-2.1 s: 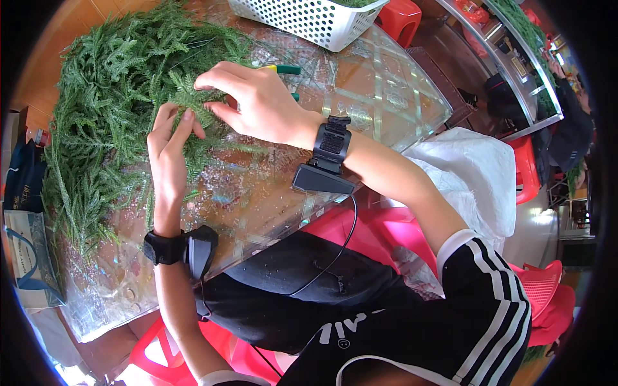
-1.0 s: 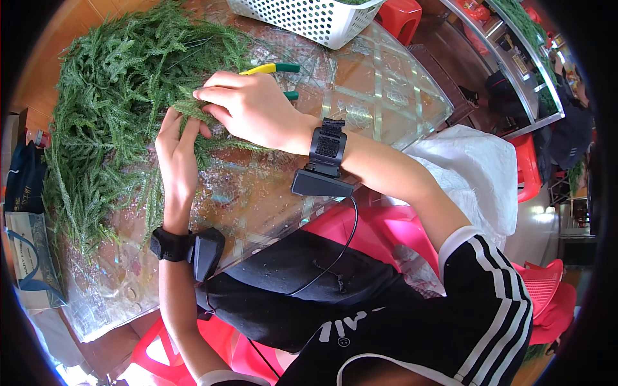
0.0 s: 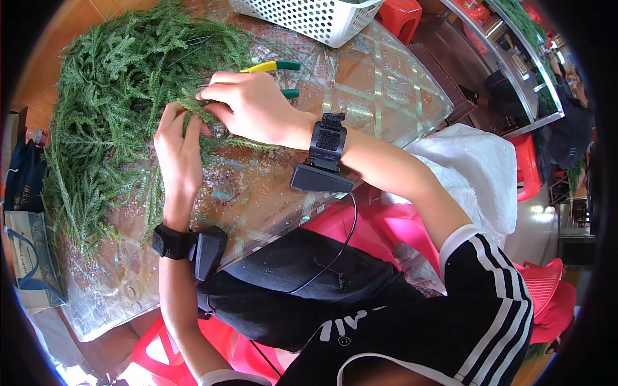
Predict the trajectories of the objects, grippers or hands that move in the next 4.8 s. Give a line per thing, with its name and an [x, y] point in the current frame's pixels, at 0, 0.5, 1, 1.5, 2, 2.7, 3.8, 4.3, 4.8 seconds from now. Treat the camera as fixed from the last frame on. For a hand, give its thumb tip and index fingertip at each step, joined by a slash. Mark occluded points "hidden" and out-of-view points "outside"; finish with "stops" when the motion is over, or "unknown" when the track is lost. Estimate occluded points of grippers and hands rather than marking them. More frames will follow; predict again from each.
yellow and green handled pliers: [258, 70] [258, 70] [258, 70] [258, 70] [258, 70] [258, 70] [241, 82] [239, 56] [245, 32]
artificial pine sprig: [205, 122] [209, 127] [210, 131] [210, 137] [201, 127] [182, 116] [188, 111] [185, 107] [182, 106]
left hand: [195, 117]/[199, 131] [197, 114]/[190, 114] [198, 117]/[189, 117] [196, 119]/[188, 117] [184, 110]/[175, 112] [162, 107]/[164, 119] [166, 109]/[169, 123] [163, 108]/[166, 121] [155, 107]/[161, 119]
right hand: [211, 111]/[206, 101] [210, 110]/[201, 102] [212, 113]/[212, 111] [211, 117]/[198, 119] [211, 89]/[205, 73] [248, 63]/[256, 51] [248, 92]/[257, 78] [240, 61]/[255, 63] [243, 39]/[261, 48]

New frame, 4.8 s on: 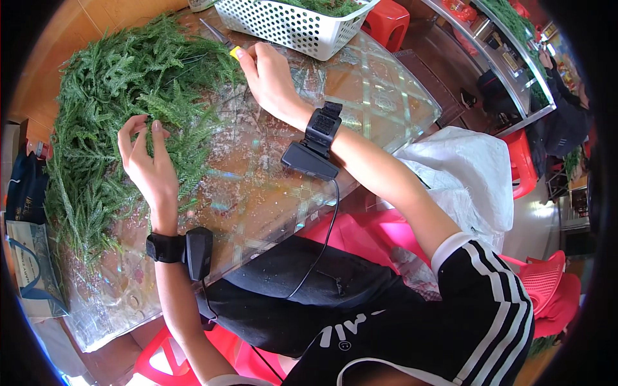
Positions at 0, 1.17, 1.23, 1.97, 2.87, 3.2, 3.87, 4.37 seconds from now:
yellow and green handled pliers: [236, 51] [237, 61] [238, 60] [237, 61] [241, 58] [240, 57] [238, 58] [217, 81]
artificial pine sprig: [180, 123] [170, 123] [171, 123] [170, 123] [177, 123] [177, 122] [178, 124] [215, 117]
left hand: [154, 123]/[161, 135] [144, 123]/[152, 132] [146, 122]/[153, 133] [142, 125]/[144, 122] [150, 123]/[156, 129] [151, 124]/[152, 123] [154, 124]/[156, 125] [199, 125]/[192, 123]
right hand: [235, 56]/[252, 65] [228, 74]/[238, 73] [228, 72]/[236, 72] [223, 74]/[238, 88] [230, 76]/[242, 70] [231, 74]/[242, 70] [229, 79]/[246, 78] [223, 102]/[240, 98]

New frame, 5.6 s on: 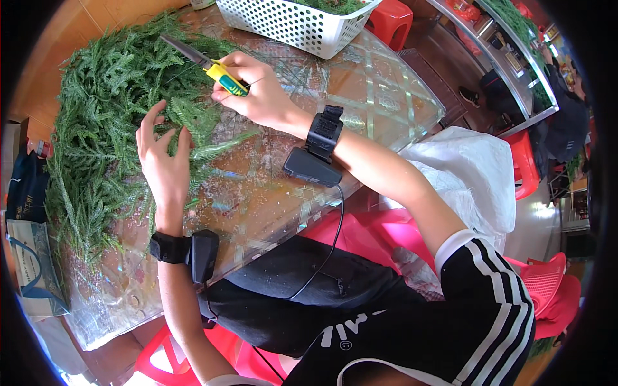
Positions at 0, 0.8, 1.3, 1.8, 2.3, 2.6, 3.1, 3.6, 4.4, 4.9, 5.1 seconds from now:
yellow and green handled pliers: [217, 71] [224, 61] [216, 70] [215, 68] [217, 65] [226, 55] [193, 115] [195, 116] [208, 118] stops
artificial pine sprig: [198, 127] [196, 123] [193, 125] [191, 125] [185, 130] [177, 128] [190, 142] [193, 148] [199, 154] [196, 154] [192, 151]
thin green wire: hidden [231, 116] [232, 121] [230, 117] [212, 107] hidden hidden hidden hidden [236, 85] [217, 89]
left hand: [181, 127]/[178, 125] [186, 130]/[174, 126] [179, 131]/[166, 117] [182, 129]/[181, 106] [170, 129]/[172, 118] [155, 131]/[153, 119] [166, 131]/[166, 118] [166, 135]/[168, 119] [169, 140]/[172, 125] [169, 144]/[172, 128] [163, 144]/[165, 127]
right hand: [215, 95]/[218, 81] [211, 90]/[217, 86] [208, 101]/[207, 101] [208, 97]/[206, 98] [209, 88]/[209, 91] [213, 79]/[215, 81] [207, 139]/[207, 120] [213, 133]/[199, 107] [227, 126]/[206, 100] [226, 122]/[202, 99] [227, 119]/[205, 95]

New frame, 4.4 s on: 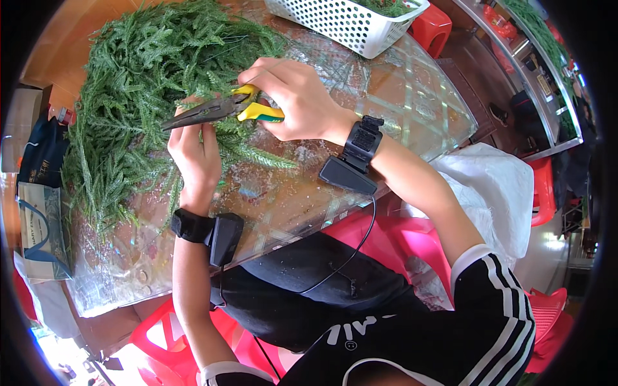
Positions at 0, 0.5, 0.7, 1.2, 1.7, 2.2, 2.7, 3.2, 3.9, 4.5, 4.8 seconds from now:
yellow and green handled pliers: [246, 102] [250, 106] [251, 102] [251, 99] [255, 83] [252, 97] [247, 100] [246, 108] [246, 104] [252, 86] [251, 85]
artificial pine sprig: [232, 137] [229, 136] [226, 133] [202, 129] [200, 125] [226, 138] [227, 140] [226, 144] [223, 129] [228, 113] [227, 112]
thin green wire: hidden [279, 72] [259, 74] [204, 41] [240, 58] [277, 79] [271, 71] [274, 75] [255, 53] hidden hidden
left hand: [202, 119]/[207, 104] [202, 123]/[207, 107] [195, 122]/[200, 106] [170, 123]/[168, 99] [171, 122]/[172, 100] [196, 132]/[205, 115] [198, 137]/[206, 118] [200, 138]/[208, 119] [199, 130]/[208, 108] [210, 104]/[207, 102] [209, 105]/[207, 103]
right hand: [265, 112]/[246, 83] [264, 108]/[244, 82] [266, 105]/[247, 78] [265, 105]/[250, 79] [269, 98]/[256, 67] [263, 106]/[247, 77] [264, 112]/[238, 85] [265, 121]/[234, 92] [267, 121]/[248, 94] [267, 106]/[258, 76] [263, 107]/[255, 74]

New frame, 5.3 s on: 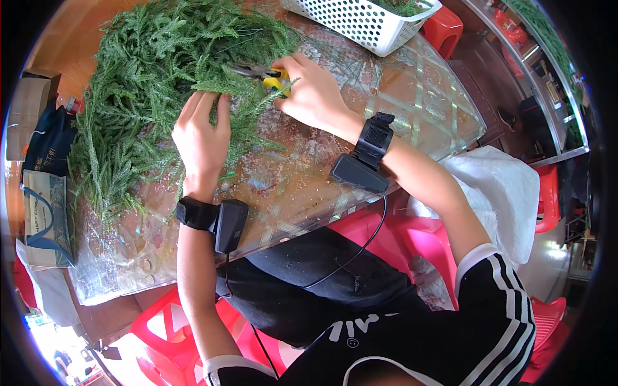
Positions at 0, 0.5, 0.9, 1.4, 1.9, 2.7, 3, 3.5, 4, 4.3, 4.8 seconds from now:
yellow and green handled pliers: [274, 77] [278, 81] [284, 86] stops
artificial pine sprig: [241, 101] [244, 102] [245, 102] [248, 104] [244, 103] [246, 100] [244, 99] [263, 60] [317, 7] [329, 6] [329, 8]
right hand: [283, 100]/[281, 69] [277, 88]/[277, 69] [258, 83]/[259, 70] [258, 102]/[253, 83] [254, 100]/[251, 80] [258, 101]/[248, 83] [258, 100]/[248, 84] [273, 65]/[280, 52] [331, 13]/[339, 7] [322, 29]/[329, 15] [315, 41]/[320, 21]

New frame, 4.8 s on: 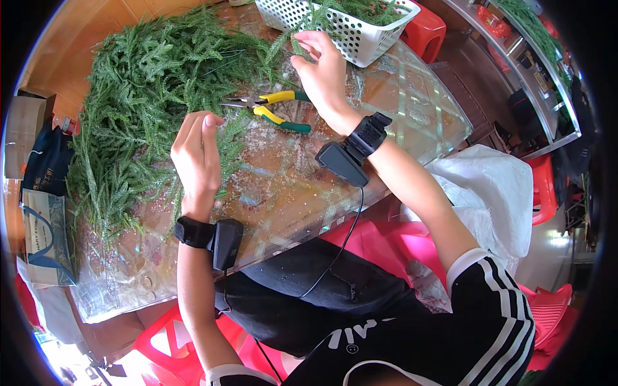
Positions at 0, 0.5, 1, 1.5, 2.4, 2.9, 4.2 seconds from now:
artificial pine sprig: [307, 24] [331, 2] [356, 0] [350, 1] stops
left hand: [207, 115]/[217, 122] [209, 116]/[216, 123] [210, 116]/[217, 123] [209, 118]/[217, 123] [212, 122]/[202, 118] [211, 123]/[203, 121] [222, 125]/[215, 123]
right hand: [295, 58]/[299, 38] [310, 38]/[317, 15] [352, 19]/outside [331, 28]/[333, 14] [341, 31]/outside [332, 26]/outside [292, 57]/[295, 42]

